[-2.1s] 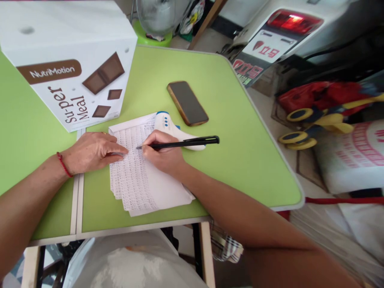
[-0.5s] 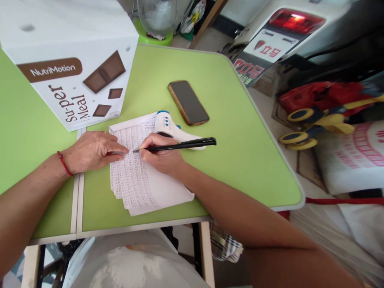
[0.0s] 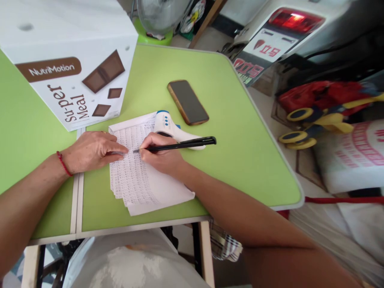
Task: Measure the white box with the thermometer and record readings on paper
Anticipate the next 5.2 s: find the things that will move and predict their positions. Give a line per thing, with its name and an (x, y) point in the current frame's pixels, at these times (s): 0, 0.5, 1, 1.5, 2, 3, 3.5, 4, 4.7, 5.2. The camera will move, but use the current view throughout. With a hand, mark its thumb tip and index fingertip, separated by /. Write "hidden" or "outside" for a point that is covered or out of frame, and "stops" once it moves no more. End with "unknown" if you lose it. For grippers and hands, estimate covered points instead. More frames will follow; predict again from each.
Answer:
black pen: (175, 146) (178, 143) (176, 145) (176, 145) (178, 143) (179, 143) (181, 141) (179, 141) (176, 142) (147, 163)
left hand: (121, 156)/(128, 154) (122, 156)/(127, 154) (122, 156)/(127, 154) (122, 155)/(127, 154) (122, 156)/(128, 155) (122, 156)/(127, 154) (122, 156)/(127, 154) (122, 156)/(127, 154) (121, 156)/(126, 155) (103, 124)/(97, 120)
right hand: (141, 150)/(145, 153) (144, 147)/(147, 152) (142, 149)/(146, 154) (143, 149)/(146, 153) (144, 148)/(148, 151) (145, 149)/(150, 153) (146, 147)/(150, 151) (145, 145)/(147, 149) (142, 143)/(144, 147) (145, 144)/(132, 146)

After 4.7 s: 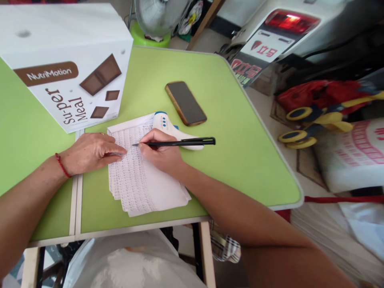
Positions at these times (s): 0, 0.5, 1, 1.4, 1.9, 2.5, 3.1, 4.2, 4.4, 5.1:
white NutriMotion box: (70, 66) (70, 66) (70, 74) (72, 78) (86, 86) (105, 95) (106, 97) (107, 97) (108, 97) (85, 70)
white and blue infrared thermometer: (172, 130) (172, 130) (160, 126) (157, 126) (161, 130) (135, 149) (136, 149) (137, 148) (137, 148) (146, 138)
black pen: (174, 143) (145, 164) (149, 192) stops
left hand: (120, 157)/(125, 156) (101, 126)/(95, 122) (71, 102)/(50, 70) (79, 113)/(56, 80) (86, 110)/(66, 90) (103, 119)/(86, 100) (105, 119)/(89, 100) (106, 120)/(91, 102) (106, 120)/(91, 101) (91, 111)/(70, 84)
right hand: (140, 145)/(143, 148) (144, 146)/(131, 147) (165, 140)/(162, 116) (165, 138)/(164, 132) (139, 156)/(145, 146) (124, 172)/(128, 163) (121, 168)/(124, 165) (121, 167)/(126, 169) (121, 167)/(125, 168) (138, 163)/(140, 153)

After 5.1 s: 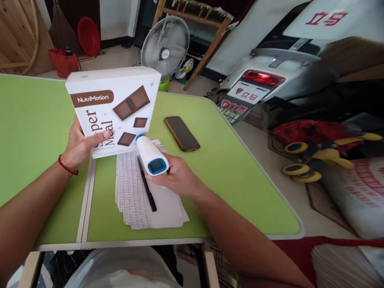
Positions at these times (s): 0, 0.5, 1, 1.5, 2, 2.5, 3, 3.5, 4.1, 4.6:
white and blue infrared thermometer: (152, 157) (159, 150) (170, 151) stops
black pen: (147, 186) (147, 186) (147, 186) (154, 167) (177, 169) (176, 164) stops
left hand: (113, 134)/(99, 115) (107, 134)/(90, 112) (109, 140)/(64, 100) (134, 169)/(136, 160) (134, 174)/(130, 164) (133, 177)/(133, 166) stops
right hand: (144, 177)/(146, 169) (161, 161)/(162, 155) (152, 164)/(153, 158) (154, 159)/(145, 150) (150, 158)/(143, 161) (149, 161)/(151, 164) (146, 163)/(148, 166) (146, 164)/(149, 167) stops

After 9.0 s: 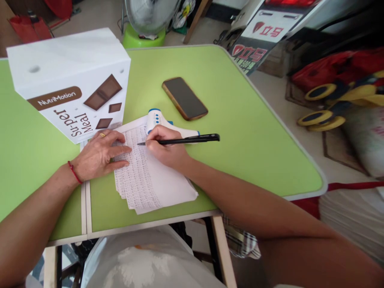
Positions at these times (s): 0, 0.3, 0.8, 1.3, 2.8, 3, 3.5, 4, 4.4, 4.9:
black pen: (179, 141) (179, 142) (172, 144) (174, 142) (177, 139) (176, 141) (175, 141) stops
right hand: (148, 143)/(150, 145) (142, 141)/(150, 147) (139, 141)/(148, 150) (141, 140)/(150, 150) (143, 137)/(153, 148) (142, 138)/(153, 148) (141, 138)/(152, 148) (140, 141)/(150, 151) stops

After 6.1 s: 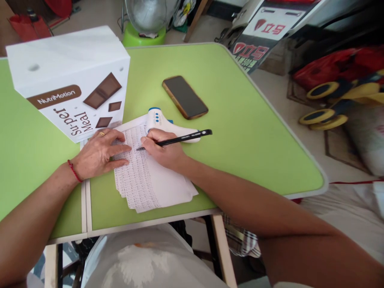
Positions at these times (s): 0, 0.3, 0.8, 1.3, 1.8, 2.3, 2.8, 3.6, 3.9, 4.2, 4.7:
white NutriMotion box: (71, 80) (71, 80) (71, 80) (70, 82) (69, 84) (105, 104) (104, 104) (105, 104) (107, 104) (107, 104) (97, 93)
white and blue infrared thermometer: (168, 126) (168, 126) (168, 126) (168, 126) (165, 118) (139, 153) (137, 151) (138, 150) (137, 151) (138, 150) (142, 143)
black pen: (175, 140) (176, 138) (169, 158) (166, 194) stops
right hand: (141, 139)/(153, 147) (142, 137)/(154, 147) (140, 147)/(142, 150) (165, 138)/(159, 130) (150, 143)/(152, 126) (126, 174)/(133, 174) (124, 171)/(130, 169) (124, 171)/(131, 170) (124, 171)/(130, 170) (125, 171)/(130, 170) (133, 162)/(135, 152)

